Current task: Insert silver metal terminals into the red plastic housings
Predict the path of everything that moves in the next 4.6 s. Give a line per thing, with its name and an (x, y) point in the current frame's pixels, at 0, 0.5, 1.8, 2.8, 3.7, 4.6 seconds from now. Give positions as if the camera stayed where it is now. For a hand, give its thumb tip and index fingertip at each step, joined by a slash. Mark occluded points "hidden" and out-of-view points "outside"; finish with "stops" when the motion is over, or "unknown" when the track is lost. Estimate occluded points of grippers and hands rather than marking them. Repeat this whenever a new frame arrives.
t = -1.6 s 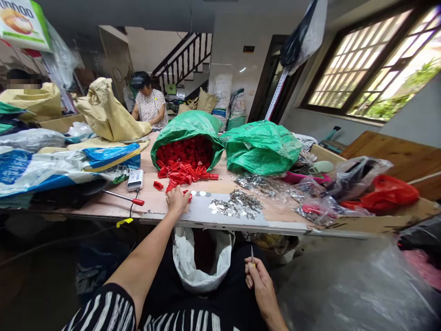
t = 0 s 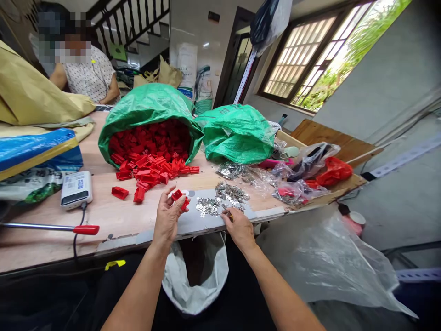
red plastic housing: (181, 200) (186, 210) (191, 224) (194, 231) (213, 246) (177, 212)
small yellow-handled screwdriver: (228, 214) (240, 212) (215, 217) (213, 216) (226, 237) (207, 210)
left hand: (183, 196)/(176, 188) (192, 210)/(184, 202) (200, 229)/(193, 214) (203, 233)/(198, 218) (221, 255)/(218, 236) (180, 211)/(175, 201)
right hand: (224, 214)/(223, 214) (231, 208)/(230, 208) (202, 219)/(206, 218) (200, 223)/(208, 217) (220, 245)/(221, 239) (206, 213)/(203, 211)

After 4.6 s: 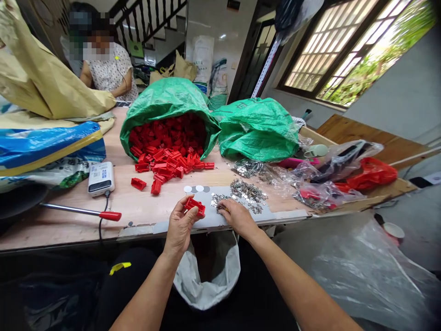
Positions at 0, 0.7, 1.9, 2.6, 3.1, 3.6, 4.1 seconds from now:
red plastic housing: (195, 207) (206, 214) (205, 211) (200, 215) (201, 214) (200, 214) (203, 216)
small yellow-handled screwdriver: (222, 207) (222, 208) (222, 211) (216, 221) (215, 221) (210, 221) (225, 223)
left hand: (197, 206)/(191, 195) (214, 219)/(205, 207) (209, 215)/(204, 198) (205, 220)/(209, 206) (205, 221)/(208, 206) (205, 221)/(207, 209) (210, 219)/(208, 212)
right hand: (221, 210)/(217, 208) (214, 208)/(214, 208) (222, 209)/(217, 211) (214, 221)/(210, 219) (215, 222)/(210, 221) (211, 222)/(207, 222) (226, 227)/(220, 218)

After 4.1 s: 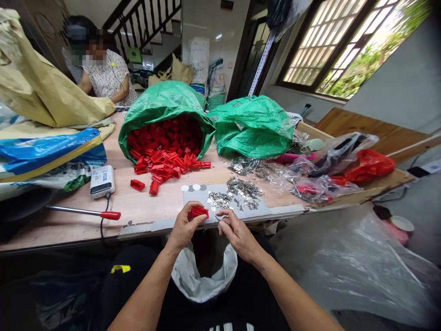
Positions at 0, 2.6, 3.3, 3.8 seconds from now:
red plastic housing: (154, 188) (166, 188) (211, 221) (205, 212)
small yellow-handled screwdriver: (220, 219) hidden (225, 227) (250, 209)
right hand: (220, 222)/(215, 214) (171, 197)/(169, 195) (213, 224)/(216, 229) (249, 208)/(248, 207)

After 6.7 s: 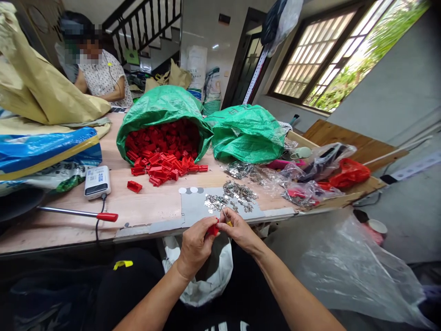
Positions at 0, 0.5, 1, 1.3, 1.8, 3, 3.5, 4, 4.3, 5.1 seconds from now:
red plastic housing: (214, 230) (214, 230) (196, 211) (194, 209) (194, 211) (196, 214) (196, 212) (192, 213) stops
small yellow-handled screwdriver: (228, 222) (227, 227) (230, 218) (227, 212) (213, 206) (213, 210) (215, 211) (209, 217) stops
left hand: (215, 231)/(220, 220) (217, 237)/(217, 225) (200, 217)/(196, 205) (195, 212)/(192, 199) (195, 211)/(192, 198) (202, 219)/(199, 208) (199, 215)/(194, 202) (196, 218)/(199, 206) stops
right hand: (216, 222)/(223, 221) (220, 230)/(223, 229) (220, 218)/(220, 216) (222, 213)/(220, 212) (212, 210)/(211, 211) (202, 211)/(204, 210) (208, 209)/(206, 210) (207, 219)/(203, 215) stops

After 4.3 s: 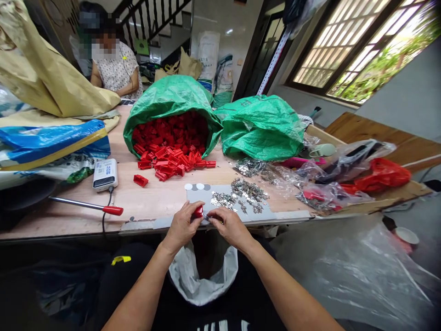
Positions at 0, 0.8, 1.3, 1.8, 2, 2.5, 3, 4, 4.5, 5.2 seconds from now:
red plastic housing: (198, 211) (198, 211) (199, 210) (198, 211) (192, 214) (191, 219) (204, 230) hidden hidden hidden
red plastic housing: (141, 180) (141, 180) (141, 180) (141, 180) (141, 180) (141, 180) (141, 180) (141, 180) (143, 179) (150, 179)
small yellow-handled screwdriver: (213, 218) (211, 216) (210, 216) (208, 215) (211, 218) (215, 230) (219, 240) (237, 232) (252, 238) (252, 238)
left hand: (201, 217)/(207, 203) (203, 216)/(206, 202) (202, 216)/(207, 202) (201, 217)/(204, 205) (197, 219)/(197, 207) (195, 219)/(191, 213) (199, 223)/(203, 223) (181, 201)/(178, 194) (155, 183)/(146, 172) (157, 181)/(152, 177)
right hand: (211, 219)/(207, 217) (211, 217)/(207, 218) (211, 217)/(207, 219) (208, 217)/(204, 217) (210, 219)/(206, 219) (213, 230)/(205, 217) (215, 236)/(205, 222) (239, 232)/(232, 229) (253, 237)/(245, 234) (252, 238)/(245, 234)

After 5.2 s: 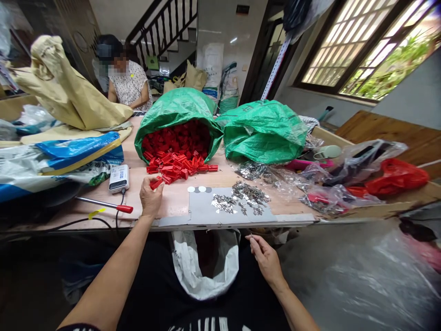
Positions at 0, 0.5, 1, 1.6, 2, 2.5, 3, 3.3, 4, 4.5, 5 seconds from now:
red plastic housing: (156, 182) (184, 198) (203, 241) (215, 255) (219, 258) (221, 261) (216, 242) (216, 244) (216, 247) (221, 254) (226, 265)
small yellow-handled screwdriver: (252, 240) (253, 241) (250, 242) (252, 244) (256, 214) (252, 213) (249, 231) (244, 241) (239, 248) (245, 251) (238, 254)
left hand: (162, 184)/(158, 180) (188, 199)/(188, 195) (199, 233)/(209, 237) (213, 252)/(217, 243) (217, 254)/(221, 251) (217, 253)/(219, 250) (222, 249)/(213, 234) (223, 252)/(216, 236) (224, 256)/(215, 240) (228, 265)/(223, 247) (229, 273)/(231, 254)
right hand: (251, 239)/(246, 236) (251, 240)/(246, 237) (248, 242)/(245, 241) (250, 240)/(246, 240) (252, 214)/(247, 210) (250, 213)/(247, 213) (241, 228)/(242, 229) (231, 239)/(232, 239) (229, 246)/(225, 250) (230, 250)/(232, 245) (233, 263)/(231, 254)

